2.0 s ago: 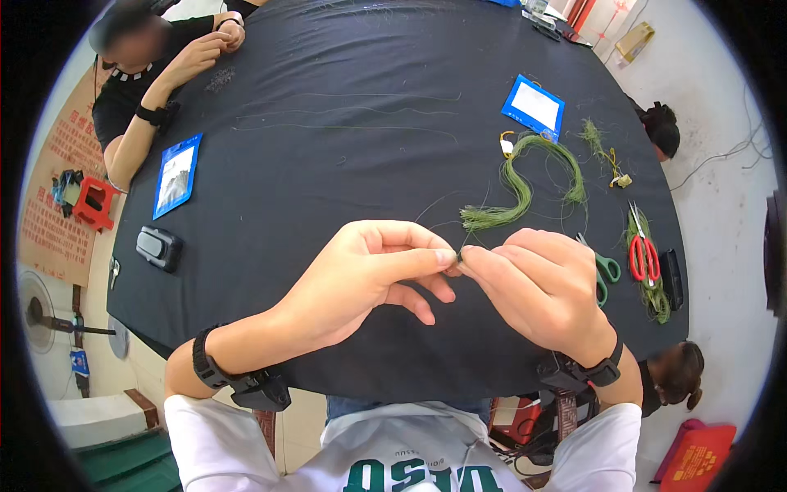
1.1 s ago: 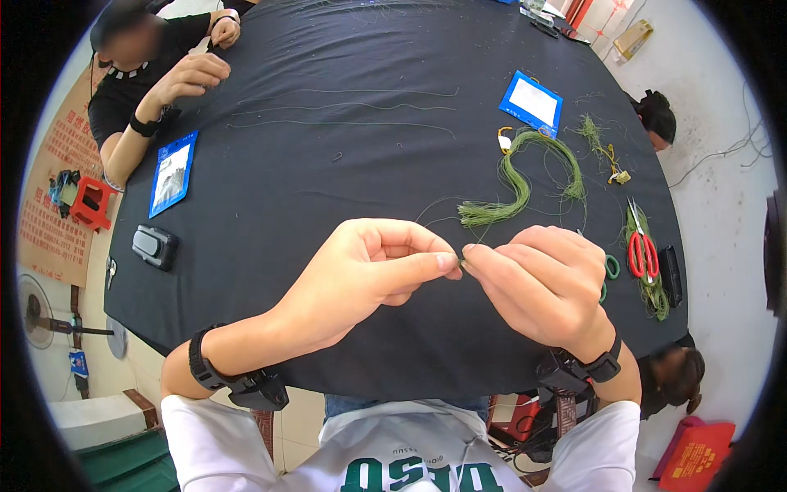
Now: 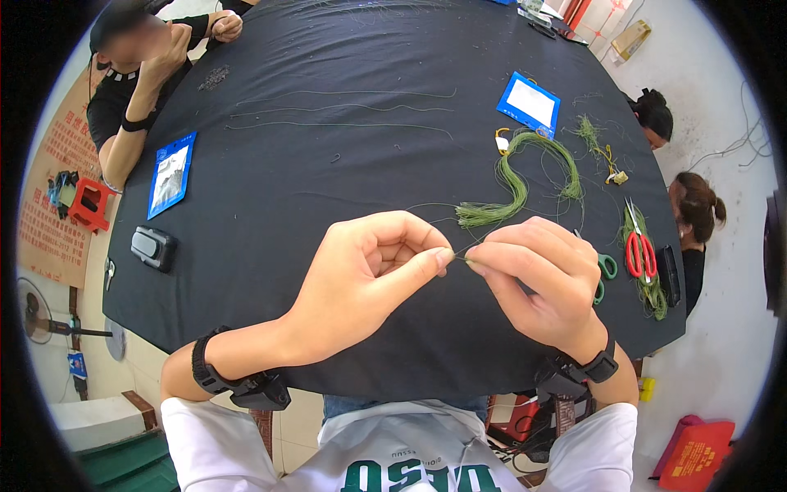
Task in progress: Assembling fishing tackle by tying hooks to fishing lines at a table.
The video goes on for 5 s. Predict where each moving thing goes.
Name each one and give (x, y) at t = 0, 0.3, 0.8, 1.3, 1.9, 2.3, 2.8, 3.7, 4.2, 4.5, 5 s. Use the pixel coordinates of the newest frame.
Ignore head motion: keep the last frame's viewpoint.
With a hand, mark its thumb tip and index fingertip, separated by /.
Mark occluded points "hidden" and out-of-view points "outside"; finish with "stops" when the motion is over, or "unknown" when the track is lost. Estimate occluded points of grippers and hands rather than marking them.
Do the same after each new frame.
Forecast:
green fishing line strand: (461, 256) (463, 253) (453, 244) (461, 242) (464, 257) (461, 260) (460, 262) (465, 250) (464, 255) (461, 272) (463, 275)
small fishing hook: (454, 255) (453, 255) (447, 243) (450, 246) (462, 271) (463, 274) (459, 264) (471, 289) (475, 286) (470, 287) (464, 274)
left hand: (440, 259)/(445, 256) (440, 259)/(443, 255) (431, 248)/(436, 241) (428, 246)/(435, 239) (437, 270)/(452, 261) (437, 277)/(450, 265) (434, 264)/(443, 258) (440, 288)/(454, 280) (444, 288)/(456, 275) (439, 281)/(452, 272) (433, 273)/(448, 265)
right hand: (482, 262)/(487, 254) (481, 254)/(476, 240) (468, 263)/(462, 254) (472, 284)/(459, 265) (484, 251)/(483, 237) (480, 256)/(472, 244) (464, 276)/(456, 263) (499, 267)/(489, 253) (492, 269)/(490, 254) (471, 285)/(468, 270) (466, 295)/(467, 289)

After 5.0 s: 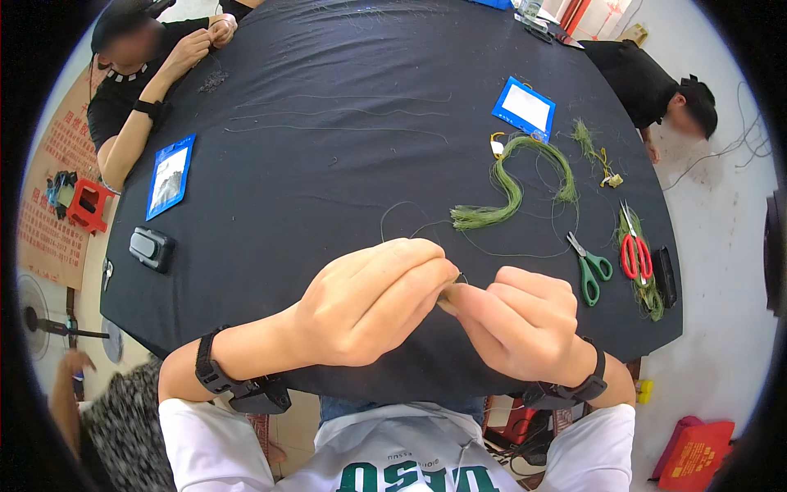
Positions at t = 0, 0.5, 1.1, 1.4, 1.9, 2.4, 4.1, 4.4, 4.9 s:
green fishing line strand: (457, 276) (449, 261) (455, 279) (464, 269) (459, 285) (469, 266) (479, 265) (466, 292) (464, 279)
small fishing hook: (459, 274) (467, 295) (463, 285) (468, 291) (469, 298) (468, 293) (473, 301) (468, 300) (470, 294)
left hand: (429, 274)/(443, 265) (437, 295)/(449, 285) (432, 284)/(446, 273) (430, 285)/(448, 281) (436, 292)/(450, 285) (433, 287)/(450, 279) (431, 293)/(452, 289) (438, 299)/(455, 294) (433, 291)/(452, 283)
right hand: (461, 296)/(462, 290) (484, 278)/(485, 265) (457, 300)/(458, 284) (486, 321)/(478, 294) (465, 297)/(463, 280) (485, 311)/(487, 288) (490, 312)/(491, 290) (473, 294)/(472, 271) (478, 329)/(473, 302)

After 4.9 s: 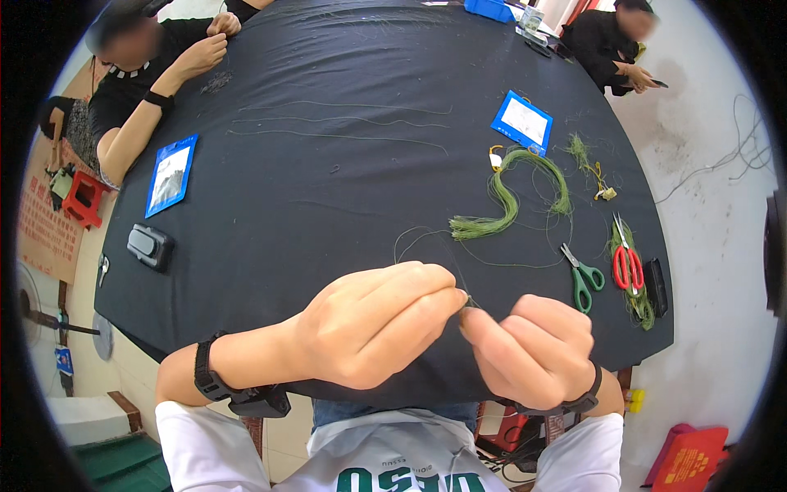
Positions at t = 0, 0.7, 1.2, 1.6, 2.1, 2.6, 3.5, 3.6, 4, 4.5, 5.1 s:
green fishing line strand: (464, 285) (465, 303) (451, 314) (428, 236) (439, 267) (442, 266) (433, 259) (433, 275) (438, 271) (438, 268) (449, 249)
small fishing hook: (470, 300) (468, 300) (442, 257) (401, 197) (441, 258) (443, 264) (447, 265) (443, 276) (442, 277) (440, 268) (440, 247)
left hand: (433, 297)/(454, 289) (444, 297)/(454, 290) (422, 251)/(429, 251) (385, 198)/(395, 196) (420, 257)/(426, 253) (426, 263)/(433, 258) (430, 275)/(446, 238) (434, 283)/(446, 251) (435, 288)/(430, 279) (432, 275)/(424, 270) (432, 247)/(430, 255)
right hand: (475, 334)/(472, 308) (456, 304)/(443, 297) (438, 271)/(438, 273) (462, 245)/(470, 252) (457, 267)/(455, 253) (453, 269)/(441, 268) (465, 267)/(449, 264) (458, 273)/(444, 271) (450, 278)/(438, 280) (447, 271)/(440, 274) (550, 188)/(533, 193)

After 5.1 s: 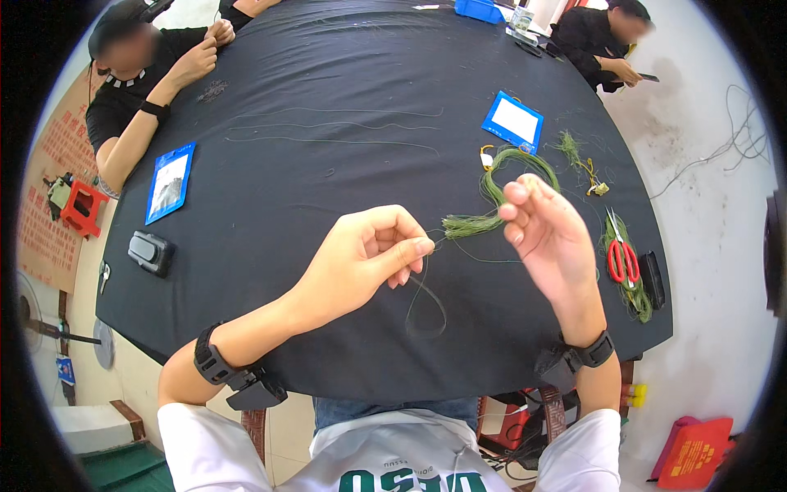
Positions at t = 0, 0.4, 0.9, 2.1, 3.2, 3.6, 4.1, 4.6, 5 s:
green fishing line strand: (443, 246) (503, 206) (521, 211) (434, 245) (438, 265) (441, 260) (445, 256) (366, 144) (328, 150)
small fishing hook: (434, 245) (436, 250) (438, 258) (428, 247) (439, 261) (443, 263) (443, 262) (459, 176) (423, 163)
left hand: (426, 245)/(425, 253) (430, 250)/(428, 257) (433, 258)/(431, 265) (417, 250)/(414, 248) (421, 266)/(428, 261) (419, 256)/(425, 245) (428, 260)/(432, 252) (267, 128)/(270, 127) (229, 147)/(229, 147)
right hand: (540, 184)/(523, 189) (600, 162)/(589, 157) (634, 164)/(625, 157) (476, 235)/(470, 206) (452, 275)/(439, 278) (457, 270)/(445, 278) (451, 265)/(443, 273) (463, 180)/(463, 186) (428, 163)/(430, 170)

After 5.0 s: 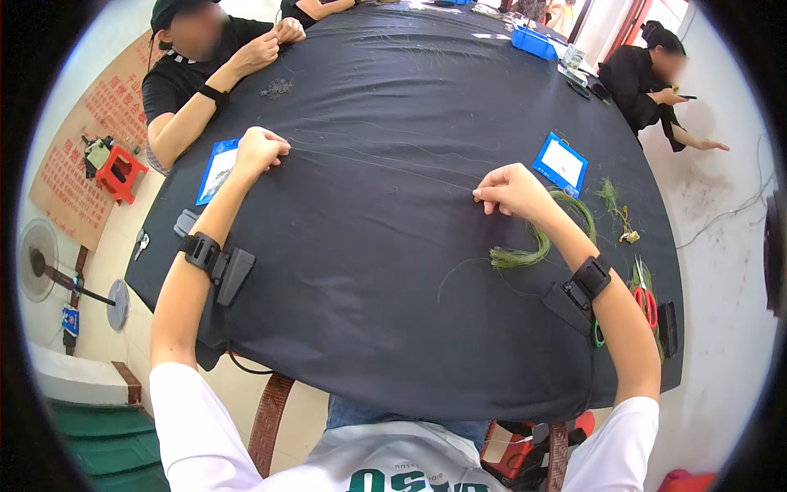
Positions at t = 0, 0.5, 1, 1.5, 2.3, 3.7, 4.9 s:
green fishing line strand: (384, 166) (395, 165) (410, 171) stops
small fishing hook: (475, 193) (498, 206) stops
green fishing line strand: (519, 292) (519, 292) (519, 292) (454, 272) (476, 249) (509, 250) (483, 273)
small fishing hook: (390, 191) (390, 191) hidden hidden hidden (404, 201) (473, 273)
left hand: (285, 147)/(284, 147) (275, 142)/(266, 140) (397, 237)/(388, 228) (432, 289)/(430, 283) (457, 251)/(460, 244) (398, 202)/(394, 194) (461, 278)/(462, 267)
right hand: (476, 193)/(478, 199) (558, 191)/(560, 194) (551, 245)/(550, 245) (466, 286)/(465, 260) (507, 256)/(505, 262) (515, 250)/(511, 254) (499, 274)/(495, 271)

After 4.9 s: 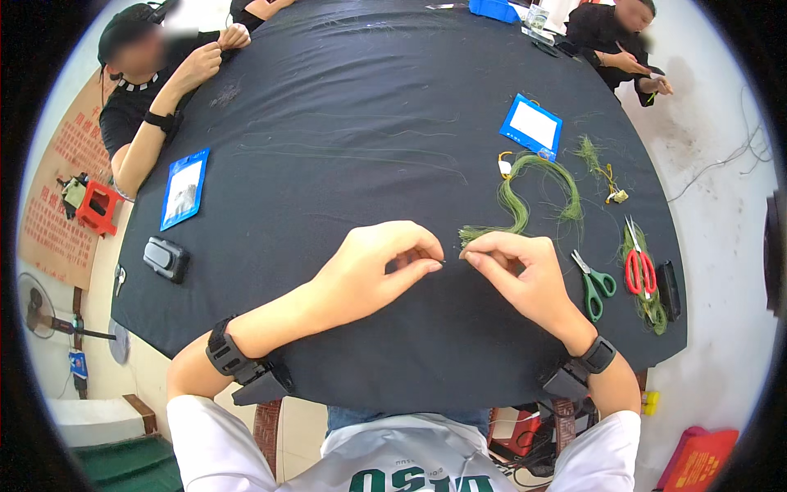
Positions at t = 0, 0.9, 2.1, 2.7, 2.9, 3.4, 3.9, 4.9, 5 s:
green fishing line strand: (462, 255) (456, 272) (451, 277) (440, 179) (447, 156) (439, 153) (442, 160) (449, 217) (449, 217)
small fishing hook: (443, 262) (450, 269) (448, 276) (360, 165) (330, 141) (296, 124) (285, 119) (449, 274) (449, 274)
left hand: (433, 268)/(434, 255) (442, 279)/(445, 265) (433, 279)/(442, 268) (356, 168)/(364, 172) (318, 140)/(329, 141) (286, 125)/(295, 125) (274, 122)/(284, 121) (438, 265)/(441, 274) (438, 266)/(441, 275)
right hand: (476, 257)/(471, 254) (463, 276)/(460, 267) (458, 282)/(456, 278) (536, 209)/(531, 212) (561, 196)/(557, 199) (577, 194)/(574, 194) (579, 194)/(575, 195) (463, 283)/(471, 284) (464, 283)/(471, 283)

